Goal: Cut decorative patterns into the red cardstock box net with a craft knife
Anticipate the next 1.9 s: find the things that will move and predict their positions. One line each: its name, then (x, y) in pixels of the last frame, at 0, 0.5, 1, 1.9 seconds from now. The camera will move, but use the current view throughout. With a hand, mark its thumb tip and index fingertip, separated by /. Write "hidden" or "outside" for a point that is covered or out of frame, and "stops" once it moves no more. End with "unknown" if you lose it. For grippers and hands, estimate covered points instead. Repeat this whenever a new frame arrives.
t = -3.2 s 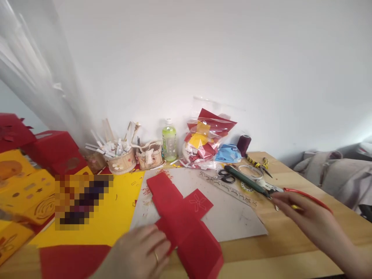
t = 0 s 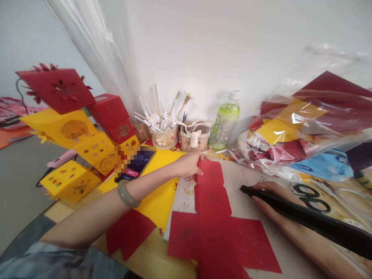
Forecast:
red cardstock box net: (216, 232) (209, 192) (212, 193) (205, 201)
thick dark green pen-shaped tool: (311, 219) (318, 216) (319, 220) (292, 186)
left hand: (202, 174)/(202, 163) (207, 144)/(208, 139) (228, 206)/(224, 194) outside/(218, 270)
right hand: (254, 198)/(253, 188) (262, 192)/(254, 181) (257, 196)/(255, 184) (279, 197)/(299, 206)

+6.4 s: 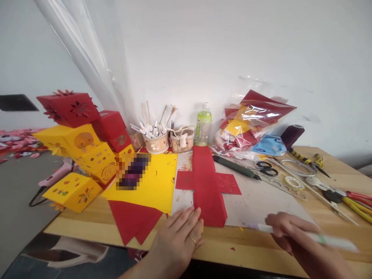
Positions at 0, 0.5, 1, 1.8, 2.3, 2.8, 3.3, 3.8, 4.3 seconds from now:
left hand: (202, 235)/(203, 223) (215, 222)/(212, 209) stops

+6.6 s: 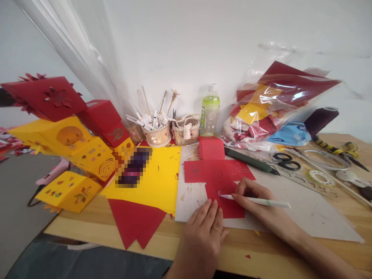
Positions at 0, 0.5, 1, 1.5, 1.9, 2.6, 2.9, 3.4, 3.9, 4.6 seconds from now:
right hand: (233, 191)/(242, 201) (234, 192)/(243, 201) (236, 193)/(246, 202) (235, 194)/(246, 203) (235, 194)/(246, 203) (236, 196)/(248, 204) (236, 197)/(249, 204) (237, 195)/(249, 204) (236, 191)/(246, 200) (234, 188)/(244, 198)

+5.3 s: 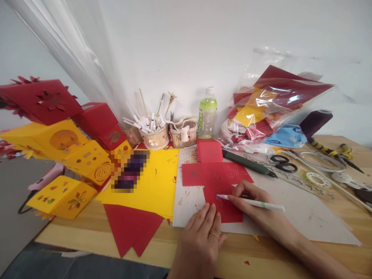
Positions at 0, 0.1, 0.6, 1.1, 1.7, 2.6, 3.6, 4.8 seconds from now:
slim white pen: (251, 201) (250, 201) (251, 203) (256, 202) (256, 203) (258, 203) (254, 203) (258, 204)
right hand: (229, 193)/(239, 203) (230, 193)/(239, 203) (229, 193)/(238, 203) (234, 191)/(243, 201) (234, 192)/(244, 202) (235, 193)/(245, 203) (234, 193)/(243, 203) (237, 197)/(247, 205)

